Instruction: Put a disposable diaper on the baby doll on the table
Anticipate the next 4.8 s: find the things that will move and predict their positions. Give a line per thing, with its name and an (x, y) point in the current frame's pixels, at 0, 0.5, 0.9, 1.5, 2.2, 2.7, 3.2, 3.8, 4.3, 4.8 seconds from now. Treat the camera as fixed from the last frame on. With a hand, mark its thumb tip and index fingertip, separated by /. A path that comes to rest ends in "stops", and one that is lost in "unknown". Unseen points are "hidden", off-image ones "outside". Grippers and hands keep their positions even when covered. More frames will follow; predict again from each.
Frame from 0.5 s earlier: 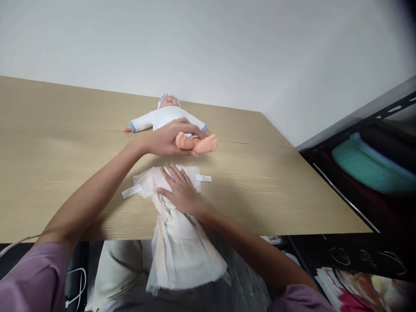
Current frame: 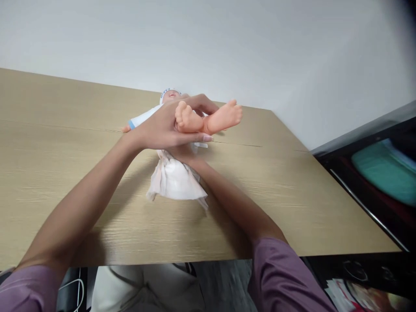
baby doll in white onesie: (170, 111) (174, 119) (177, 131) (173, 131) (175, 129) (175, 129) (175, 129) (174, 141) (174, 148) (172, 145)
white disposable diaper: (178, 202) (176, 170) (177, 168) (177, 168) (177, 169) (177, 165) (177, 133) (175, 153) (175, 162) (173, 161)
left hand: (215, 144)/(218, 120) (206, 161)/(208, 140) (177, 177)/(183, 160) (141, 181)/(166, 177) (165, 193)/(165, 178) (163, 169)/(164, 170) (166, 114)/(158, 123) (165, 129)/(156, 141) (197, 145)/(196, 142) (205, 158)/(198, 153)

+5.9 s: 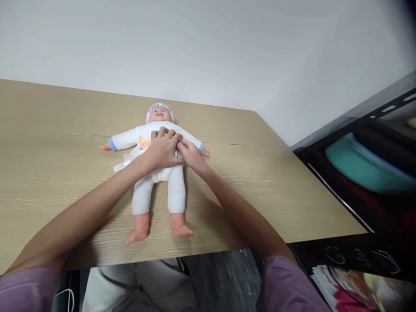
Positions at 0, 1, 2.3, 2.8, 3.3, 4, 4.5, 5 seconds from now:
left hand: (183, 159)/(182, 142) (144, 147)/(135, 153) (141, 138)/(136, 147) (147, 141)/(142, 144) (131, 135)/(130, 139) (158, 178)/(144, 182) (155, 179)/(149, 181) (155, 180)/(145, 174)
right hand: (175, 141)/(180, 148) (178, 162)/(174, 143) (132, 157)/(133, 136) (146, 141)/(142, 126) (163, 141)/(155, 138) (163, 179)/(166, 183) (163, 186)/(163, 182) (164, 181)/(171, 174)

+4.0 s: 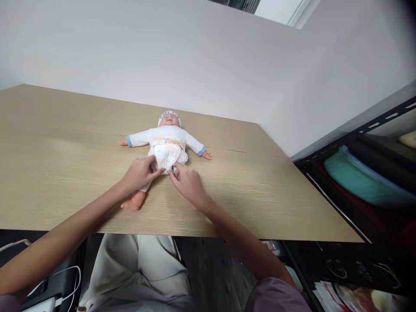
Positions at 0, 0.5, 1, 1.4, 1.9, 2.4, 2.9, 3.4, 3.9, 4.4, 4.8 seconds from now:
left hand: (166, 169)/(154, 171) (164, 169)/(158, 171) (163, 170)/(155, 165) (162, 169)/(153, 161) (162, 160)/(163, 164) (163, 159)/(159, 167) (166, 164)/(160, 168) (164, 165)/(162, 169) (165, 169)/(158, 170) (165, 178)/(160, 165) (164, 173)/(160, 168)
right hand: (169, 171)/(171, 174) (169, 176)/(169, 173) (170, 172)/(176, 167) (173, 170)/(178, 171) (170, 166)/(174, 173) (171, 166)/(169, 168) (169, 167)/(170, 169) (170, 167)/(170, 169) (170, 167)/(169, 165) (168, 171)/(169, 169) (166, 176)/(172, 173)

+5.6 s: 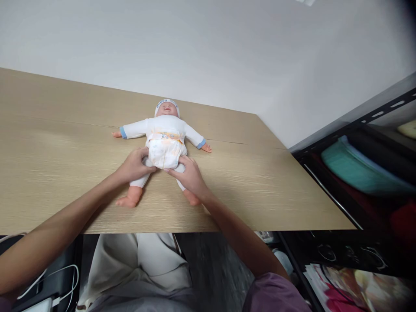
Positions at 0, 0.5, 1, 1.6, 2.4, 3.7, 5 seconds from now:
baby doll in white onesie: (165, 137) (165, 137) (165, 137) (165, 137) (165, 137) (166, 139) (179, 170)
white disposable diaper: (164, 151) (165, 151) (164, 151) (165, 151) (165, 152) (167, 153) (186, 186)
left hand: (158, 168)/(160, 160) (161, 163)/(159, 160) (158, 153)/(154, 162) (155, 152)/(155, 156) (148, 153)/(150, 155) (144, 132)/(139, 124) (144, 162)/(134, 153)
right hand: (165, 169)/(169, 165) (168, 164)/(168, 163) (172, 157)/(172, 163) (174, 157)/(181, 168) (175, 167)/(177, 164) (187, 139)/(192, 131) (194, 154)/(195, 151)

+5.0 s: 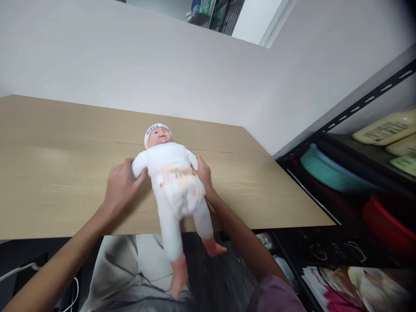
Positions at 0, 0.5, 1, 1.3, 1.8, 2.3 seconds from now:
baby doll in white onesie: (174, 177) outside outside outside outside outside
white disposable diaper: (181, 191) outside outside outside outside outside
right hand: (188, 164)/(188, 160) (163, 269)/(160, 247) (169, 282)/(166, 277) (171, 277)/(171, 279) (176, 248)/(177, 252) outside/(142, 301)

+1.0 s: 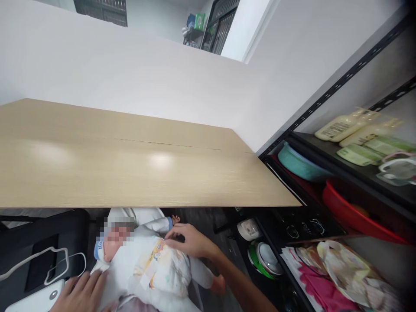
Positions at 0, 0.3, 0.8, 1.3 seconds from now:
white disposable diaper: (164, 272) (170, 274) (169, 273) (168, 283)
right hand: (166, 242)/(163, 240) (168, 240)/(167, 243) (172, 224)/(172, 226) (148, 268)/(145, 253)

